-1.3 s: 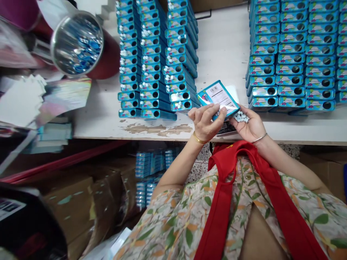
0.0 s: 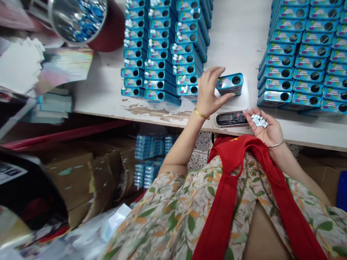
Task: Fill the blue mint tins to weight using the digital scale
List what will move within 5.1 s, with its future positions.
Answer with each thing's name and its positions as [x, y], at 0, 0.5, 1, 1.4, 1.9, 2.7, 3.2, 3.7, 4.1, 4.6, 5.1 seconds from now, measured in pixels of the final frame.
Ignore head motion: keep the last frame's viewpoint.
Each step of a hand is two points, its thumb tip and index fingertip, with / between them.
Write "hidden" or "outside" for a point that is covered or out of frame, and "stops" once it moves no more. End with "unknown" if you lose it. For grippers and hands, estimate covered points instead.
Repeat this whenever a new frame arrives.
handful of white mints: [259, 121] [267, 131] [267, 130] [258, 123] [257, 120] [264, 129] [260, 112] [257, 107] [261, 127] stops
left hand: [233, 95]/[226, 74] [262, 127]/[264, 124] [262, 129]/[262, 128] [250, 122]/[251, 122] [240, 78]/[236, 81] [215, 76]/[211, 80] [216, 76]/[214, 80] [205, 79]/[204, 82] [228, 95]/[225, 70] [212, 82]/[209, 63] [209, 82]/[209, 72]
right hand: [260, 112]/[256, 109] [265, 120]/[263, 117] [265, 120]/[262, 117] [257, 113]/[254, 109] [259, 111]/[254, 108] [262, 119]/[259, 121] [254, 98]/[248, 101] [250, 91]/[246, 99] [258, 119]/[252, 118] [259, 113]/[251, 120] [261, 112]/[252, 119]

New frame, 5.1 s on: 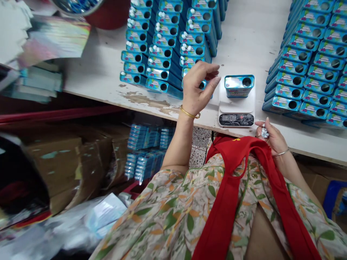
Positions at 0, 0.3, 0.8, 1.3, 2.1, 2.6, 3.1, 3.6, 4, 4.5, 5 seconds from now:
blue mint tin: [239, 85] [239, 85] [239, 85] [239, 85] [243, 82] outside outside stops
blue mint tin: [203, 85] [203, 85] [203, 85] [203, 85] [203, 85] [203, 85] [203, 85] [203, 82] [249, 86] [243, 82] [243, 82]
handful of white mints: [265, 132] [267, 123] [269, 96] [289, 121] [293, 122] [319, 128] [303, 120] [267, 130] [267, 130] [273, 130] [269, 131]
left hand: [220, 81]/[221, 70] [219, 82]/[220, 72] [229, 82]/[231, 70] [235, 109]/[236, 82] [245, 99]/[246, 72] outside outside [209, 89]/[208, 85] [247, 88]/[250, 83] [271, 129]/[271, 129] [268, 124]/[268, 122]
right hand: [267, 118]/[256, 123] [268, 105]/[257, 113] [263, 71]/[255, 81] [289, 105]/[275, 108] [292, 109]/[275, 114] [319, 118]/[307, 118] [302, 115]/[293, 112] [265, 120]/[259, 119] [265, 121]/[259, 119] [270, 118]/[262, 118] [269, 120]/[267, 122]

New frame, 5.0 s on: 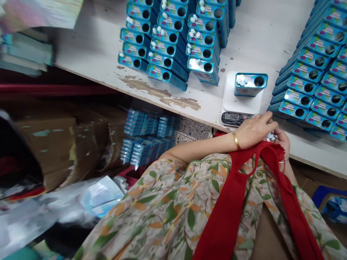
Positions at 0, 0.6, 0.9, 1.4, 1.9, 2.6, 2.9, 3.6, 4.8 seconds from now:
handful of white mints: [271, 136] [270, 118] [272, 114] [271, 136] [271, 137] [267, 126] [265, 126] [268, 140] [269, 142]
left hand: [272, 129]/[271, 127] [270, 110]/[270, 110] [267, 80]/[263, 82] [235, 71]/[234, 70] [232, 94]/[236, 76] [260, 104]/[267, 75] [260, 122]/[263, 114] [264, 135]/[265, 132] [267, 136]/[267, 136]
right hand: [273, 125]/[271, 127] [272, 106]/[271, 96] [276, 102]/[272, 95] [267, 127]/[265, 122] [271, 128]/[267, 125] [272, 113]/[262, 110] [271, 110]/[261, 107] [268, 128]/[264, 125] [272, 126]/[263, 125]

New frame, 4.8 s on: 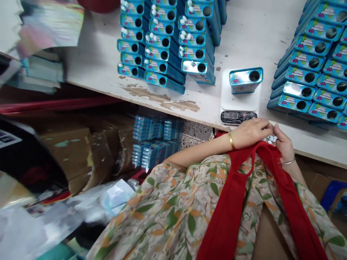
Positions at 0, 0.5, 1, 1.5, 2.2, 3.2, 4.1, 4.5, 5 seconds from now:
blue mint tin: [246, 79] [246, 79] [246, 79] [246, 79] [247, 81] outside stops
blue mint tin: [198, 71] [198, 71] [198, 71] [198, 71] [198, 71] [198, 71] [260, 89] [256, 89] [256, 89]
handful of white mints: [271, 139] [269, 130] [272, 133] [267, 132] [264, 136] hidden [270, 140] stops
left hand: [269, 132]/[269, 132] [259, 85]/[261, 87] [246, 61]/[241, 69] [231, 70]/[227, 74] [245, 88]/[247, 71] [224, 24]/[219, 27] [255, 92]/[259, 78] [273, 138]/[271, 134] [269, 133]/[270, 130]
right hand: [272, 122]/[263, 122] [272, 114]/[265, 110] [274, 116]/[269, 118] [268, 121]/[267, 120] [264, 124]/[258, 122] [272, 123]/[263, 123] [272, 130]/[266, 128] [278, 125]/[270, 121] [271, 125]/[271, 124]

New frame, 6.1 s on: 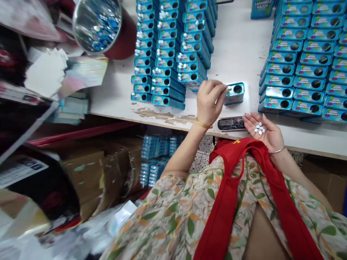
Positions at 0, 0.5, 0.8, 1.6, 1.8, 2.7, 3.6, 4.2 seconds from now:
handful of white mints: [260, 129] [258, 131] [259, 130] [262, 131] [259, 130] [273, 133] hidden hidden
left hand: [226, 91]/[228, 87] [240, 85]/[238, 88] [259, 112]/[259, 106] [261, 127]/[262, 126] [247, 102]/[249, 102] [229, 99]/[225, 78] [218, 94]/[218, 80] [211, 95]/[212, 85]
right hand: [260, 115]/[253, 114] [258, 116]/[250, 115] [267, 114]/[256, 114] [261, 118]/[257, 119] [261, 118]/[256, 118] [273, 125]/[270, 126] [242, 97]/[243, 98] [258, 121]/[256, 119]

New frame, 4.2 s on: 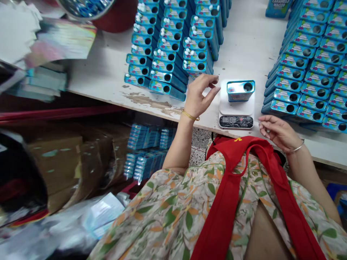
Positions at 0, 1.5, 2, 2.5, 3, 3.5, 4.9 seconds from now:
blue mint tin: [241, 90] [241, 90] [241, 90] [266, 26] [288, 1] stops
blue mint tin: [197, 68] [197, 68] [197, 68] [197, 68] [197, 68] [208, 71] [237, 90]
left hand: [219, 89]/[220, 79] [228, 84]/[229, 69] [232, 93]/[231, 72] [260, 32]/[265, 18] [258, 35]/[263, 19] [210, 74]/[207, 74] [211, 102]/[210, 99]
right hand: [263, 122]/[260, 120] [271, 129]/[268, 130] [270, 130]/[267, 131] [270, 129]/[264, 133] [270, 130]/[266, 133] [272, 132]/[269, 131] [245, 86]/[247, 86]

